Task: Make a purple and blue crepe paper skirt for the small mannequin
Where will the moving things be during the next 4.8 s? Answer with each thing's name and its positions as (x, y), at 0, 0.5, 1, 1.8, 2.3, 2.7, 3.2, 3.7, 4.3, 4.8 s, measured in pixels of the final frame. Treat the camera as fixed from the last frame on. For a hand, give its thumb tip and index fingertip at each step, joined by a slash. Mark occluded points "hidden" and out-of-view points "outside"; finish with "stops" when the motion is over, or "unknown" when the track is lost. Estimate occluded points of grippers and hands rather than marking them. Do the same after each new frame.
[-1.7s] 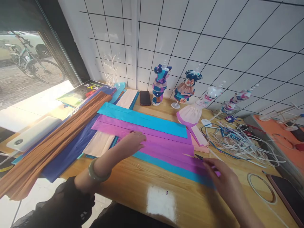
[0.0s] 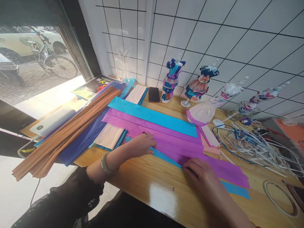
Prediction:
long purple crepe paper strip: (180, 152) (182, 156) (179, 154) (186, 157) (186, 158) (185, 156) stops
narrow blue crepe paper strip: (177, 164) (180, 171) (178, 169) (181, 169) (182, 170) (182, 168) (182, 168) (182, 168) (182, 168) (184, 170)
left hand: (154, 155)/(155, 149) (145, 154)/(146, 157) (126, 146)/(125, 144) (131, 146)/(130, 145) (133, 148)/(131, 144) (134, 146)/(133, 144) (136, 137)/(133, 136) (136, 132)/(135, 135) (139, 138)/(136, 136) (137, 148)/(134, 150)
right hand: (185, 169)/(183, 170) (192, 175)/(187, 173) (198, 178)/(195, 174) (211, 179)/(209, 174) (218, 181)/(216, 178) (214, 175)/(212, 173) (211, 162)/(208, 158) (207, 157)/(204, 155) (197, 164)/(194, 162) (191, 172)/(190, 174)

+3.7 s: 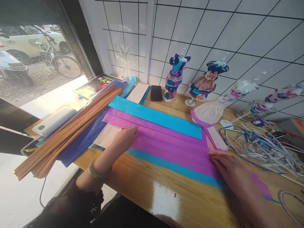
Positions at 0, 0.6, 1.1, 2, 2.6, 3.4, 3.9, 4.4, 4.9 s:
narrow blue crepe paper strip: (185, 172) (185, 172) (187, 174) (178, 176) (184, 172) (185, 172) (185, 178) (184, 172) (182, 171)
left hand: (137, 133)/(135, 136) (139, 139)/(136, 137) (137, 150)/(134, 152) (133, 145)/(133, 148) (134, 144)/(134, 148) (134, 145)/(134, 136) (133, 148)/(133, 140) stops
right hand: (213, 161)/(209, 158) (202, 169)/(199, 166) (194, 177)/(194, 180) (171, 175)/(168, 177) (213, 185)/(211, 184) (218, 184)/(215, 181) (220, 193)/(218, 191) (216, 185)/(214, 184) (217, 186)/(213, 184)

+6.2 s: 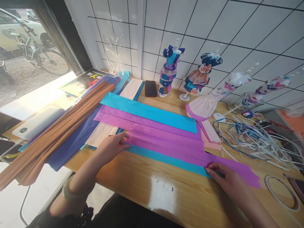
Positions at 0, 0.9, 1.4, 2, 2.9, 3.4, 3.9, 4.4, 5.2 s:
left hand: (129, 144)/(129, 140) (129, 145)/(129, 138) (142, 154)/(146, 151) (170, 192)/(166, 160) (169, 191)/(167, 161) (154, 177)/(152, 152) (154, 174)/(152, 150) unknown
right hand: (207, 170)/(206, 171) (202, 169)/(180, 160) (199, 170)/(179, 162) (199, 171)/(182, 158) (195, 191)/(200, 170) (195, 192)/(199, 170) (193, 188)/(199, 168) (198, 186)/(201, 167) (224, 157)/(218, 153)

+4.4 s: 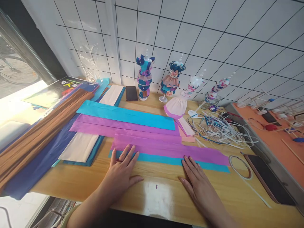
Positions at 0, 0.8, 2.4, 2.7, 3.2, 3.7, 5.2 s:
roll of thin white double-sided tape: (240, 167) (240, 167) (240, 167) (240, 167) (240, 165) (251, 153) (209, 190)
right hand: (180, 179)/(181, 160) (198, 147)/(194, 145) (193, 131)/(192, 132) (219, 145)/(217, 144) (232, 169)/(235, 177) (260, 158)/(253, 161) (198, 175)/(196, 175)

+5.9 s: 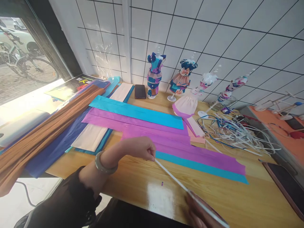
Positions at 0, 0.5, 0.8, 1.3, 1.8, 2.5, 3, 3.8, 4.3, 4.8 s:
narrow blue crepe paper strip: (177, 161) (177, 161) (177, 161) (177, 161) (177, 161) (178, 162) (179, 161) (178, 168) (177, 169) (170, 169)
roll of thin white double-sided tape: (205, 203) (192, 214) (186, 204) (194, 186) (191, 183) (191, 187) (186, 188) (191, 185) hidden hidden
left hand: (153, 161)/(151, 162) (154, 162)/(152, 163) (153, 161)/(151, 162) (152, 149)/(143, 155) (150, 141)/(151, 138) (155, 143)/(156, 138) (152, 150)/(150, 148) (150, 166)/(153, 165) (151, 149)/(148, 149) (130, 165)/(133, 158)

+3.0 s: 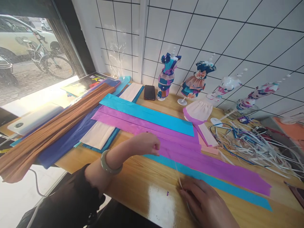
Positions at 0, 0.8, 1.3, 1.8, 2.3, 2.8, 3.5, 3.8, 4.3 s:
narrow blue crepe paper strip: (187, 171) (186, 179) (185, 180) (177, 178) (173, 177) stops
roll of thin white double-sided tape: (196, 204) (203, 202) hidden hidden hidden hidden (188, 196) (187, 197) (184, 192)
left hand: (159, 155)/(156, 152) (156, 172)/(159, 171) (158, 154)/(155, 153) (135, 168)/(138, 160) (143, 140)/(144, 135) (147, 145)/(145, 146) (141, 144)/(137, 147) (138, 148)/(133, 150) (132, 152)/(126, 153)
right hand: (184, 190)/(180, 187) (194, 202)/(193, 199) unknown

